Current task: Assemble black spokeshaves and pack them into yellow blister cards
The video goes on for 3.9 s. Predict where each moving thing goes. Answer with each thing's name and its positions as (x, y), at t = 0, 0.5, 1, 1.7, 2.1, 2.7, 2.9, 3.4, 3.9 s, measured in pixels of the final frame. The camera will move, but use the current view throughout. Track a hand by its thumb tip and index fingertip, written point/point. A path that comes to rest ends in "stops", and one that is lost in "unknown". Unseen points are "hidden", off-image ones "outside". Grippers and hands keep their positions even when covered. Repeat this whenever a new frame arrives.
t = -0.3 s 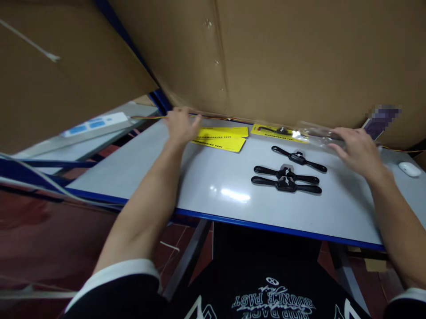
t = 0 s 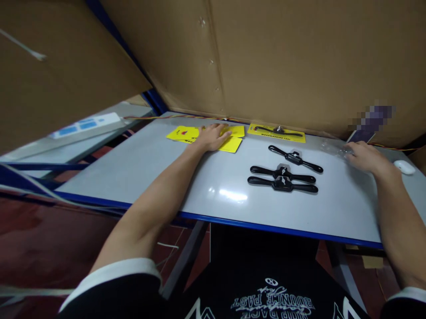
black spokeshave: (294, 158) (294, 158) (294, 158) (284, 166) stops
black spokeshave: (279, 130) (279, 130) (279, 130) (279, 130) (279, 130) (281, 132) (286, 133) (282, 141) (282, 142)
yellow backing card: (223, 132) (216, 138) (214, 139) (211, 139) (207, 139) (202, 137) stops
yellow backing card: (277, 133) (277, 133) (277, 133) (277, 133) (277, 133) (275, 135) (278, 133) (272, 140) (272, 141)
clear plastic blister cover: (278, 131) (278, 131) (278, 131) (278, 131) (278, 131) (278, 134) (281, 132) (277, 140) (276, 141)
left hand: (230, 131)/(228, 126) (224, 126)/(223, 133) (235, 139)/(234, 134) (237, 134)/(237, 133) (243, 138)/(244, 136) (234, 123)/(231, 136) (239, 120)/(244, 131) (254, 132)/(255, 135) (251, 133)/(254, 134)
right hand: (348, 154)/(344, 148) (350, 153)/(351, 147) (341, 149)/(344, 140) (295, 167)/(287, 168) (298, 139)/(298, 133) (277, 138)/(276, 131) (282, 140)/(281, 131) (278, 151)/(277, 133) (278, 151)/(277, 136)

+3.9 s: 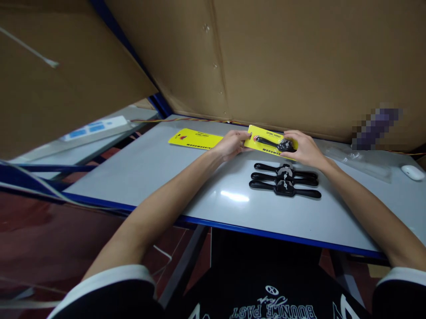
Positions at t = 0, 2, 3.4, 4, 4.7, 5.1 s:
black spokeshave: (284, 145) (286, 155) (287, 161) stops
yellow backing card: (275, 144) hidden (207, 140) (206, 142) (210, 136) (211, 135)
clear plastic blister cover: (279, 144) (351, 146) (354, 159) stops
stack of yellow cards: (202, 142) (202, 142) (207, 143) (206, 143) (210, 137) (211, 137)
right hand: (280, 155)/(279, 140) (348, 151)/(352, 143) (311, 165)/(302, 164) (311, 163)/(309, 160) (316, 162)/(312, 163) (314, 162)/(314, 169)

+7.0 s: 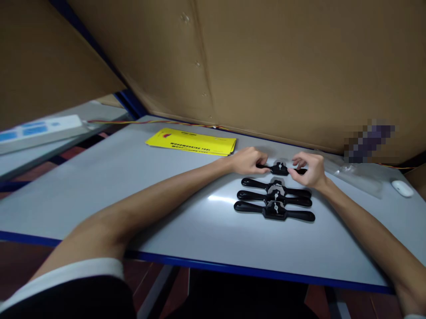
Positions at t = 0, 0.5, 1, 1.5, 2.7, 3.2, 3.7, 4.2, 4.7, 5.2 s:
left hand: (268, 171)/(258, 167) (269, 169)/(258, 166) (263, 160)/(266, 160) (267, 164)/(263, 165) (271, 170)/(261, 167) stops
right hand: (285, 166)/(291, 165) (279, 162)/(288, 171) (279, 165)/(288, 168) (278, 168)/(284, 170) (279, 170)/(281, 162) (277, 169)/(281, 161) (275, 168)/(282, 160) (275, 165)/(281, 160) (279, 165)/(281, 160) (275, 172)/(278, 161)

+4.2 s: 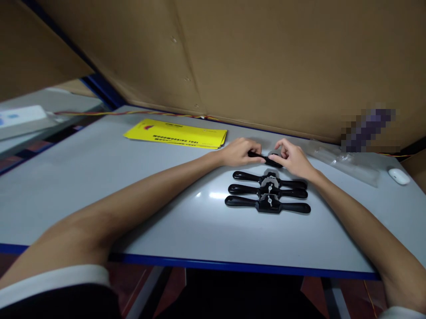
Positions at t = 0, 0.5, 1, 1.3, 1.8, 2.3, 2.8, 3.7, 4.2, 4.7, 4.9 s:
small silver thumbscrew: hidden hidden (274, 158) (274, 159) hidden hidden hidden (270, 156) (271, 155) (282, 152) (284, 153)
right hand: (270, 157)/(276, 151) (274, 156)/(276, 151) (270, 164)/(273, 152) (276, 155)/(276, 150) (266, 154)/(272, 156) (275, 160)/(274, 153) (274, 155)/(276, 155) (273, 157)/(273, 157) (272, 155)/(273, 157) (279, 147)/(281, 150) (285, 154)/(285, 155)

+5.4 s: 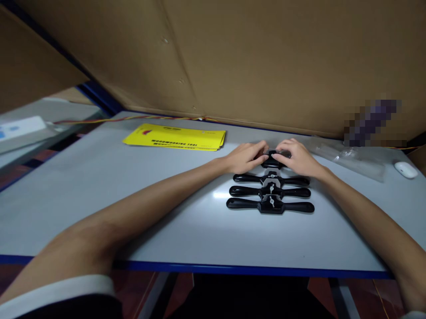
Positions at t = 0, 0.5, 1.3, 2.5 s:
black spokeshave cap plate: (274, 154) (286, 138) stops
right hand: (272, 155)/(275, 157) (288, 138)/(286, 133) (289, 142)/(284, 141) (290, 144)/(283, 140)

